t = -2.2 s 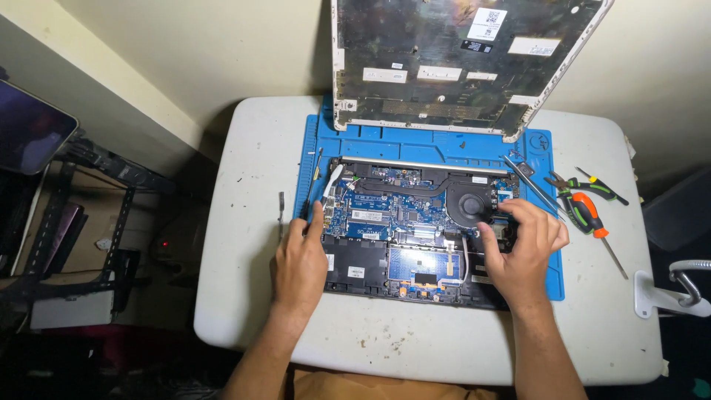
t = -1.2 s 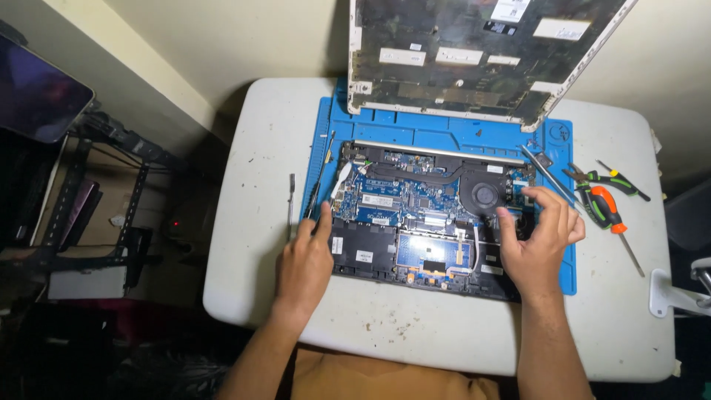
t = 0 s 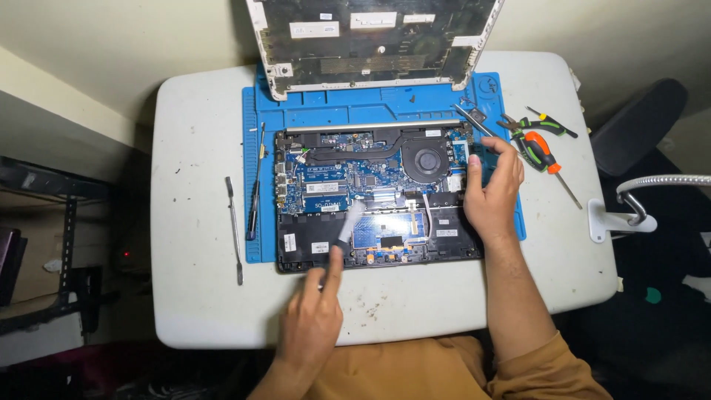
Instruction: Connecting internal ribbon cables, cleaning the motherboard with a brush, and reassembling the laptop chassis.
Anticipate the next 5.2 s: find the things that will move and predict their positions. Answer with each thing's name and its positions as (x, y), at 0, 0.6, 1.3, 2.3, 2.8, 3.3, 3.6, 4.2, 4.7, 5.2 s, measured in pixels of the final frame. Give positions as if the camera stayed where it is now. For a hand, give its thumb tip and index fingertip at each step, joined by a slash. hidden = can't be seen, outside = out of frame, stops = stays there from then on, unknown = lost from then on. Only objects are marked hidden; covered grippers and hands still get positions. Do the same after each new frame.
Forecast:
white and black toothbrush: (341, 240) (383, 242) (391, 203) (415, 156) (440, 136) (460, 164) (463, 169) (453, 201) (448, 222) (454, 227)
left hand: (320, 295)/(337, 251) (347, 283)/(373, 243) (357, 237)/(386, 202) (380, 190)/(408, 168) (407, 162)/(431, 147) (427, 174)/(449, 170) (428, 176)/(447, 173) (420, 209)/(445, 205) (415, 223)/(440, 222) (420, 223)/(441, 227)
right hand: (476, 160)/(483, 144) (485, 156)/(488, 146) (486, 159)/(486, 147) (501, 157)/(498, 147) (503, 160)/(503, 147) (546, 161)/(543, 153) (551, 159)/(546, 154) (543, 153)/(543, 146) (529, 148)/(529, 141) (531, 149)/(529, 141)

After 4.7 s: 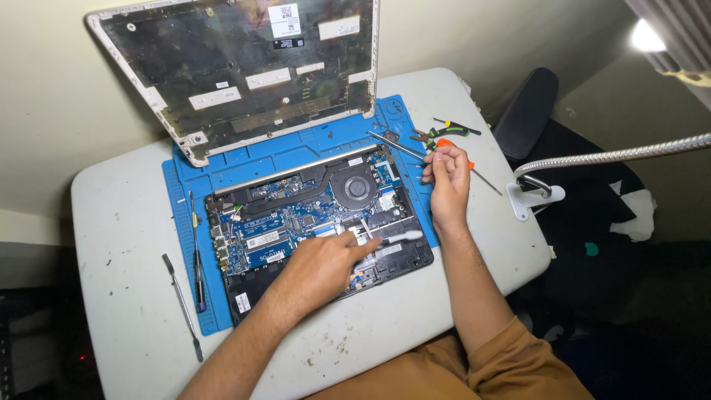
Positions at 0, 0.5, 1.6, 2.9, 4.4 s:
white and black toothbrush: (383, 241) (390, 244) (373, 258) (256, 303) (242, 332)
left hand: (353, 251)/(377, 243) (358, 250)/(380, 247) (329, 292)/(366, 257) (221, 353)/(248, 312) (196, 386)/(232, 337)

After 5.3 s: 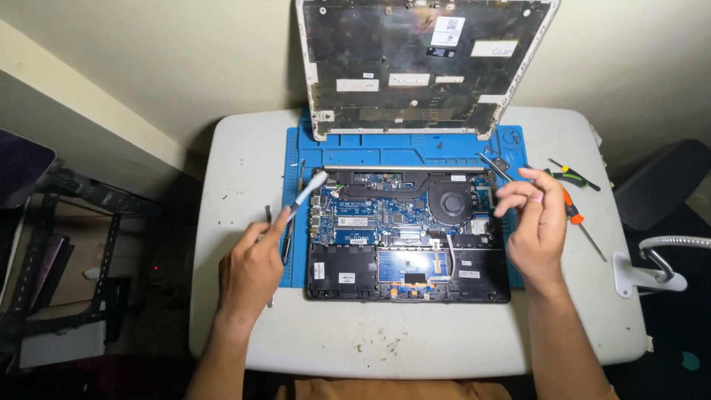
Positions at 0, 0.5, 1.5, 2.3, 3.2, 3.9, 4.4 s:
white and black toothbrush: (294, 204) (270, 161) hidden hidden (282, 164) stops
silver laptop bottom cover: (417, 64) (417, 64) (419, 113) (404, 168) (419, 245) (412, 236) (408, 233)
left hand: (269, 237)/(289, 211) (268, 197)/(266, 166) (349, 131)/(341, 94) (271, 199)/(297, 194) (353, 285)/(363, 285) (353, 282)/(364, 279) (367, 296)/(361, 288)
right hand: (540, 192)/(522, 170) (498, 74)/(508, 43) (524, 98)/(522, 97) (538, 198)/(520, 196) (514, 222)/(503, 211) (503, 208)/(505, 197) (498, 212)/(500, 206)

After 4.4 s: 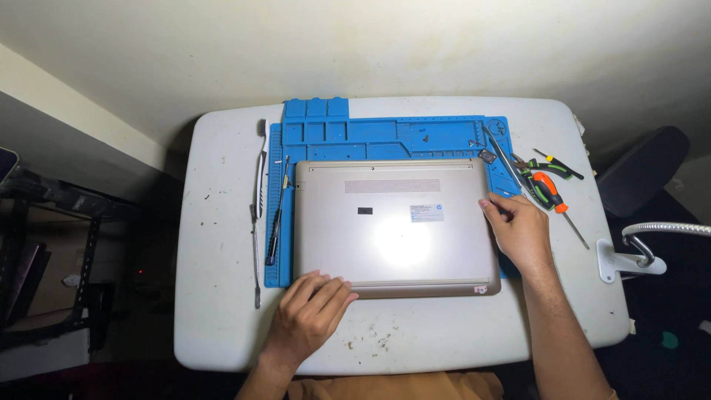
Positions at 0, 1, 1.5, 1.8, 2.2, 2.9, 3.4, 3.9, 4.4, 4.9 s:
silver laptop bottom cover: (394, 228) (407, 208) (405, 196) (404, 207) (403, 218) (406, 229) (408, 229) (411, 232) (407, 232) (406, 235)
laptop body: (394, 230) (408, 211) (403, 187) (399, 195) (396, 202) (419, 211) (423, 212) (427, 215) (418, 215) (413, 220)
left hand: (354, 293)/(347, 285) (313, 224)/(305, 204) (292, 218)/(287, 197) (267, 212)/(272, 181) (251, 199)/(269, 185) (248, 220)/(257, 205) (223, 207)/(270, 214) (218, 207)/(265, 217) (217, 227)/(270, 214) (319, 239)/(278, 218)
right hand: (484, 203)/(485, 197) (518, 185)/(510, 183) (520, 180)/(521, 169) (523, 199)/(531, 167) (523, 210)/(546, 169) (590, 196)/(563, 181) (619, 198)/(538, 189) (622, 181)/(542, 192) (639, 203)/(543, 190) (530, 231)/(561, 172)

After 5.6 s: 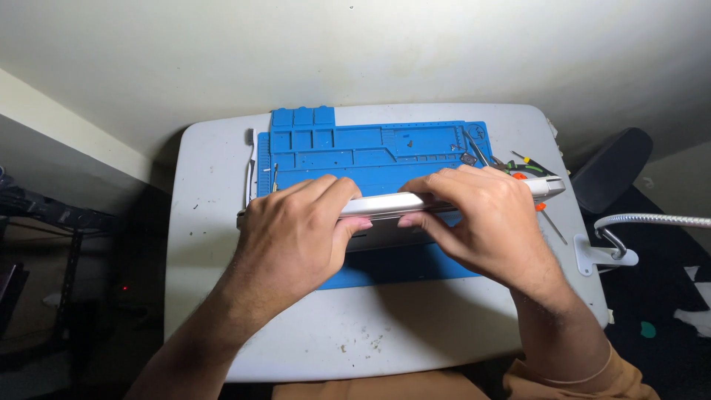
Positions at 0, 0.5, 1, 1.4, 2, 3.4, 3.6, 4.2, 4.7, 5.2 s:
silver laptop bottom cover: (383, 233) (379, 226) (388, 218) (385, 226) (386, 234) (407, 234) (412, 231) (415, 233) (409, 227) (419, 229)
laptop body: (389, 211) (378, 206) (391, 198) (388, 205) (385, 215) (408, 215) (410, 212) (410, 213) (408, 206) (418, 206)
left hand: (366, 219)/(345, 212) (309, 222)/(293, 195) (292, 199)/(281, 187) (294, 212)/(280, 189) (284, 213)/(302, 205) (291, 209)/(298, 208) (326, 219)/(317, 207) (411, 214)/(388, 200) (403, 205)/(385, 194) (427, 212)/(410, 205)
right hand: (399, 213)/(409, 197) (437, 206)/(451, 177) (497, 182)/(508, 167) (509, 188)/(522, 166) (481, 193)/(476, 189) (521, 196)/(512, 184) (524, 198)/(516, 186) (503, 214)/(516, 192) (535, 197)/(513, 180) (540, 199)/(518, 184)

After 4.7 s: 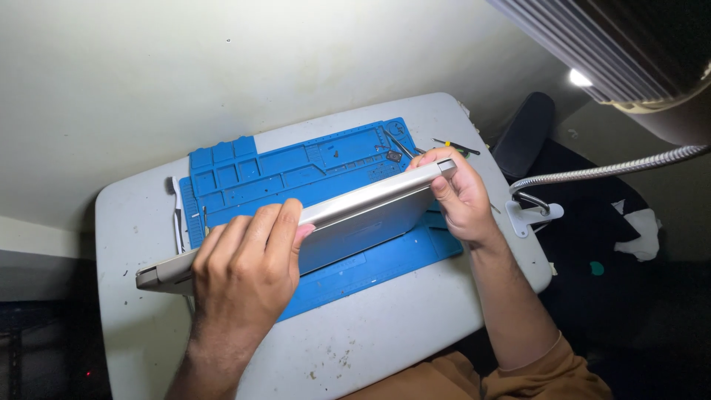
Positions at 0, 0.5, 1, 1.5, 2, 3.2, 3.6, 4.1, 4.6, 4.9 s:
silver laptop bottom cover: (328, 236) (342, 235) (324, 236) (316, 210) (322, 247) (304, 231) (304, 220) (308, 213) (311, 206) (310, 205)
laptop body: (322, 216) (335, 212) (322, 219) (316, 210) (323, 250) (307, 241) (306, 231) (311, 222) (314, 216) (314, 215)
left hand: (311, 218)/(293, 211) (342, 217)/(321, 215) (285, 257)/(195, 226) (234, 242)/(214, 277) (223, 276)/(216, 256) (265, 279)/(281, 263) (255, 263)/(277, 248) (324, 234)/(323, 219) (326, 226)/(321, 212) (300, 232)/(329, 227)
right hand: (438, 178)/(420, 166) (443, 179)/(427, 169) (429, 193)/(425, 163) (412, 177)/(416, 199) (410, 206)/(406, 206) (391, 244)/(386, 225) (376, 228)/(370, 217) (379, 224)/(421, 189) (398, 205)/(404, 203) (405, 202)/(404, 207)

